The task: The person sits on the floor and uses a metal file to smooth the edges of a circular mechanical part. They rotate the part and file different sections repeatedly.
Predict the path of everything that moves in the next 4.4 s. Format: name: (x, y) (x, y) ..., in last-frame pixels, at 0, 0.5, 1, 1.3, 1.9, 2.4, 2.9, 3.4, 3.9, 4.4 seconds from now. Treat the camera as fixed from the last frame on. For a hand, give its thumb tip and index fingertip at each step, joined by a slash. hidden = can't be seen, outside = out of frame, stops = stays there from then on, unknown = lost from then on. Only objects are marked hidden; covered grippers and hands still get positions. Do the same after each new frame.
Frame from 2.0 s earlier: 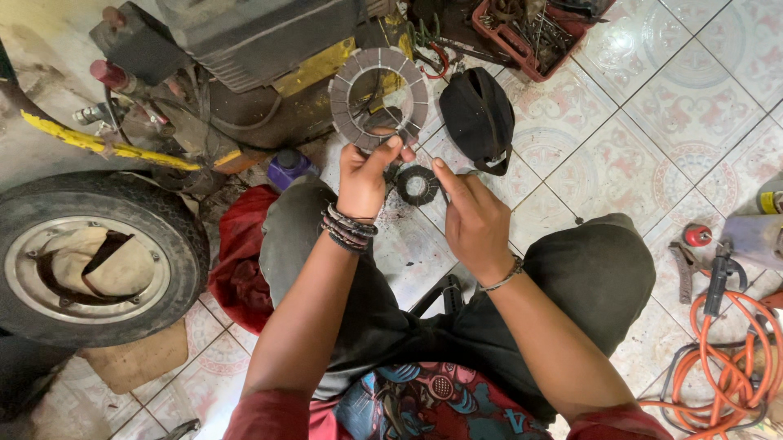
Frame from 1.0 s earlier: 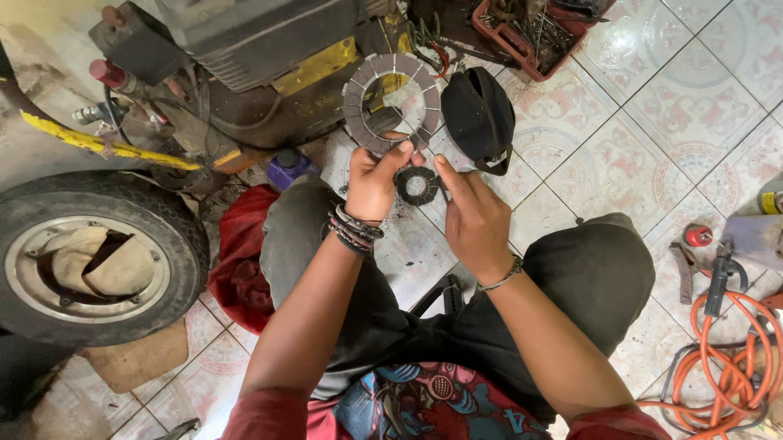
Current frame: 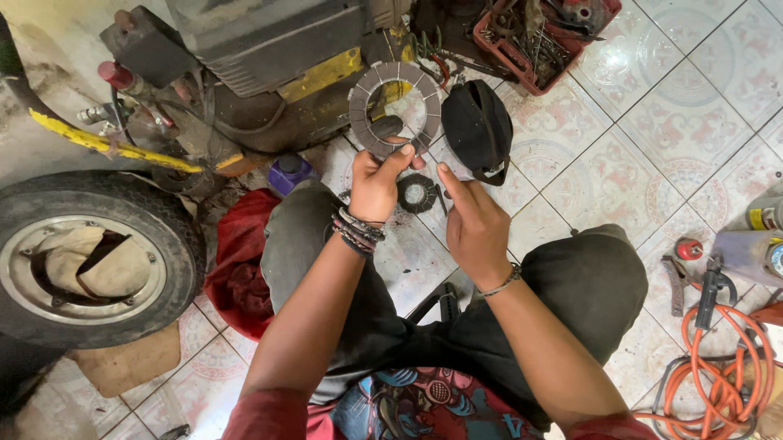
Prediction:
grooved clutch plate ring: (394, 110) (413, 120) (399, 113) (408, 116) (413, 123) (404, 121) (397, 118) (408, 123) (423, 128) (434, 132)
thin metal file blade: (434, 158) (436, 155) (434, 158) (432, 153) (433, 153) (435, 158) (427, 157) (429, 151) (496, 143) (507, 145)
left hand: (413, 144)/(419, 151) (428, 155)/(435, 164) (416, 150)/(423, 162) (423, 154)/(429, 168) (427, 159)/(432, 166) (420, 154)/(427, 165) (411, 151)/(418, 159) (423, 156)/(430, 164) (424, 158)/(433, 160) (435, 163)/(443, 167)
right hand: (466, 199)/(442, 168) (464, 194)/(444, 164) (465, 200)/(442, 167) (462, 193)/(440, 161) (461, 195)/(439, 161) (467, 202)/(443, 168) (460, 201)/(433, 165) (461, 197)/(436, 162) (492, 178)/(505, 139) (498, 173)/(518, 134)

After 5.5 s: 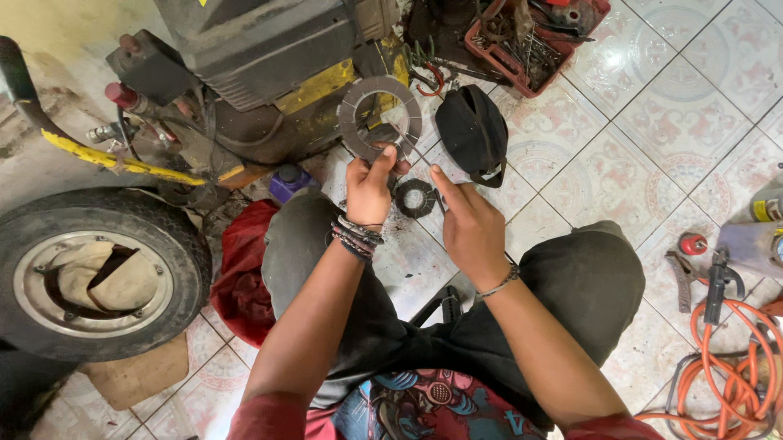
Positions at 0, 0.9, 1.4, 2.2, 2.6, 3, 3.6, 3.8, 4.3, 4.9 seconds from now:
grooved clutch plate ring: (379, 119) (380, 121) (392, 124) (390, 125) (383, 122) (395, 131) (388, 122) (395, 130) stops
left hand: (390, 149)/(399, 152) (388, 150)/(395, 152) (397, 154)/(403, 157) (395, 153)/(401, 158) (391, 150)/(399, 156) (399, 157)/(406, 161) (393, 148)/(401, 153) (398, 157)/(405, 160) (404, 159)/(410, 163) (404, 156)/(411, 164)

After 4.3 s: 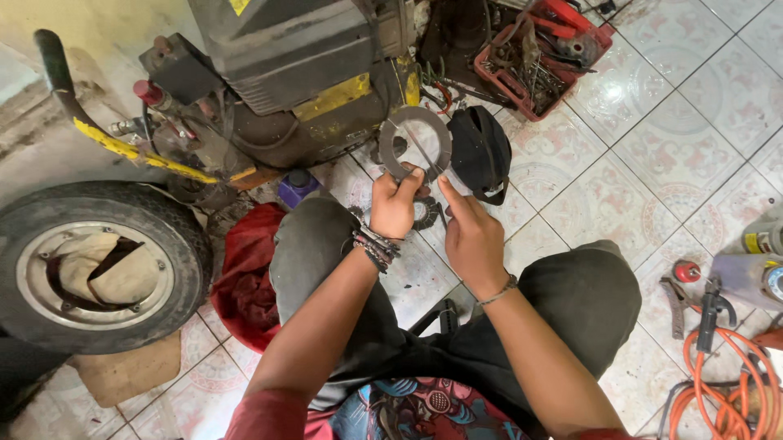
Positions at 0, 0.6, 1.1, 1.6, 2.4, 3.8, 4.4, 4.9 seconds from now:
grooved clutch plate ring: (415, 145) (414, 144) (363, 122) (404, 135) (396, 133) (385, 135) (373, 124) (405, 135)
thin metal file blade: (436, 171) (434, 167) (433, 190) (467, 178) (454, 168) (434, 178) (462, 173) (462, 171)
left hand: (416, 171)/(421, 175) (416, 168)/(422, 175) (370, 149)/(377, 151) (402, 163)/(406, 159) (401, 163)/(410, 165) (393, 159)/(403, 171) (383, 153)/(392, 158) (407, 166)/(413, 172)
right hand: (461, 213)/(441, 180) (459, 211)/(438, 174) (465, 228)/(437, 197) (490, 215)/(473, 188) (477, 209)/(459, 177) (465, 220)/(437, 187) (490, 211)/(467, 184) (486, 209)/(468, 179)

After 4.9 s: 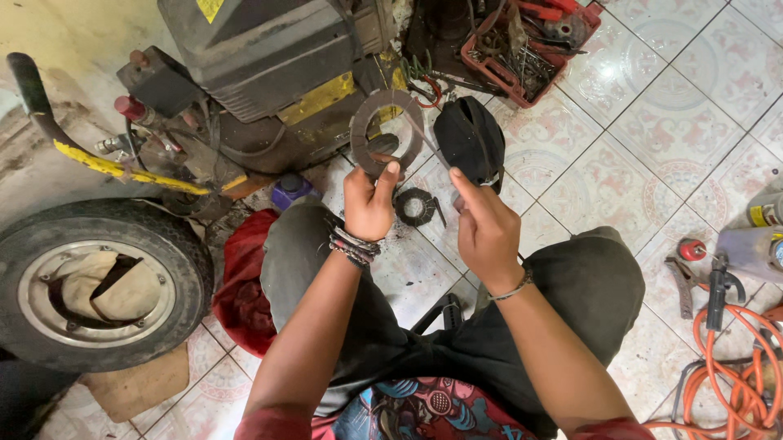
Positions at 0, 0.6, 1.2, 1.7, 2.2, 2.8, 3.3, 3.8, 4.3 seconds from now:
grooved clutch plate ring: (387, 132) (374, 132) (371, 132) (345, 122) (348, 124) (363, 129) (338, 118) (383, 131) (378, 128)
thin metal file blade: (447, 165) (416, 171) (416, 169) (427, 180) (424, 182) (423, 178) (443, 171) (449, 170) (421, 175)
left hand: (391, 164)/(399, 169) (381, 160)/(390, 164) (382, 157)/(390, 163) (358, 149)/(367, 153) (360, 150)/(369, 153) (375, 154)/(386, 165) (355, 149)/(362, 150) (387, 161)/(393, 159) (386, 159)/(394, 158)
right hand: (474, 202)/(453, 172) (451, 207)/(423, 177) (446, 206)/(420, 175) (462, 217)/(434, 188) (462, 216)/(431, 188) (458, 216)/(428, 184) (474, 211)/(450, 179) (473, 206)/(456, 178) (454, 211)/(427, 182)

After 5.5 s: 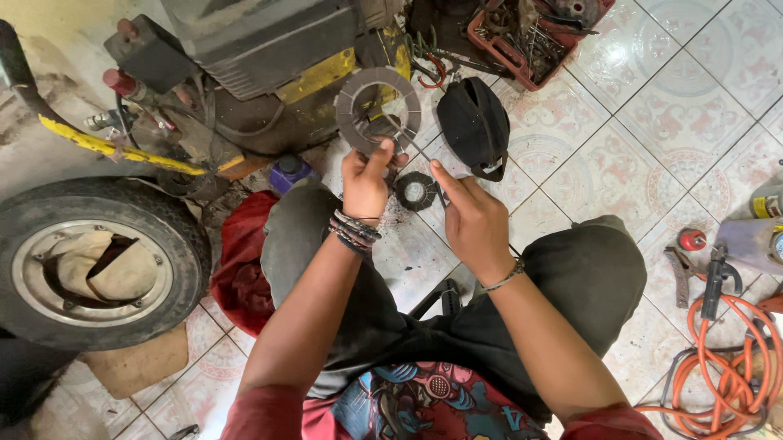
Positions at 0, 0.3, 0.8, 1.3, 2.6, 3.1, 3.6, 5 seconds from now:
grooved clutch plate ring: (378, 112) (370, 108) (366, 102) (356, 100) (384, 110) (385, 111) (386, 112) (354, 99)
thin metal file blade: (426, 156) (426, 159) (448, 160) (435, 166) (445, 155) (458, 146) (434, 152) (436, 165)
left hand: (388, 141)/(397, 145) (380, 138)/(387, 139) (376, 136)/(381, 136) (366, 129)/(374, 132) (390, 143)/(398, 147) (391, 142)/(400, 146) (395, 143)/(404, 147) (368, 135)/(378, 138)
right hand: (461, 196)/(432, 165) (460, 198)/(432, 169) (477, 197)/(454, 167) (470, 202)/(442, 175) (473, 193)/(451, 164) (480, 185)/(465, 153) (467, 190)/(442, 160) (468, 200)/(443, 173)

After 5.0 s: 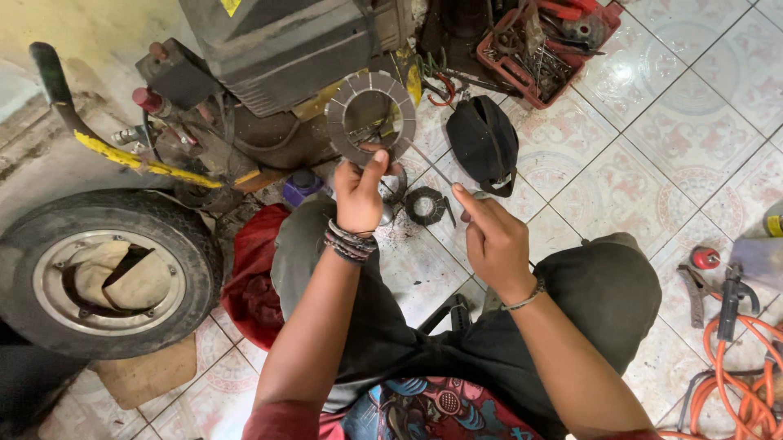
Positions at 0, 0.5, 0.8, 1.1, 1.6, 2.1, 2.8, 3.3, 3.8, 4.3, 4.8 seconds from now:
grooved clutch plate ring: (371, 117) (380, 123) (393, 130) (402, 135) (367, 117) (408, 130) (404, 134) (401, 131) (417, 139) (401, 127) (456, 168)
thin metal file blade: (449, 181) (441, 179) (439, 175) (436, 171) (462, 173) (456, 177) (443, 172) (439, 172) (441, 168) (494, 162) (506, 159)
left hand: (384, 151)/(392, 154) (390, 156)/(398, 161) (403, 161)/(408, 164) (409, 164)/(415, 166) (379, 151)/(386, 152) (410, 164)/(417, 168) (407, 163)/(415, 166) (407, 160)/(415, 164) (420, 167)/(425, 170) (405, 160)/(412, 163) (448, 193)/(451, 198)
right hand: (480, 215)/(455, 189) (473, 213)/(448, 185) (469, 210)/(444, 181) (466, 208)/(443, 178) (487, 209)/(468, 180) (479, 208)/(462, 183) (472, 214)/(448, 178) (469, 213)/(444, 178) (467, 208)/(445, 173) (502, 196)/(499, 158) (495, 185)/(516, 149)

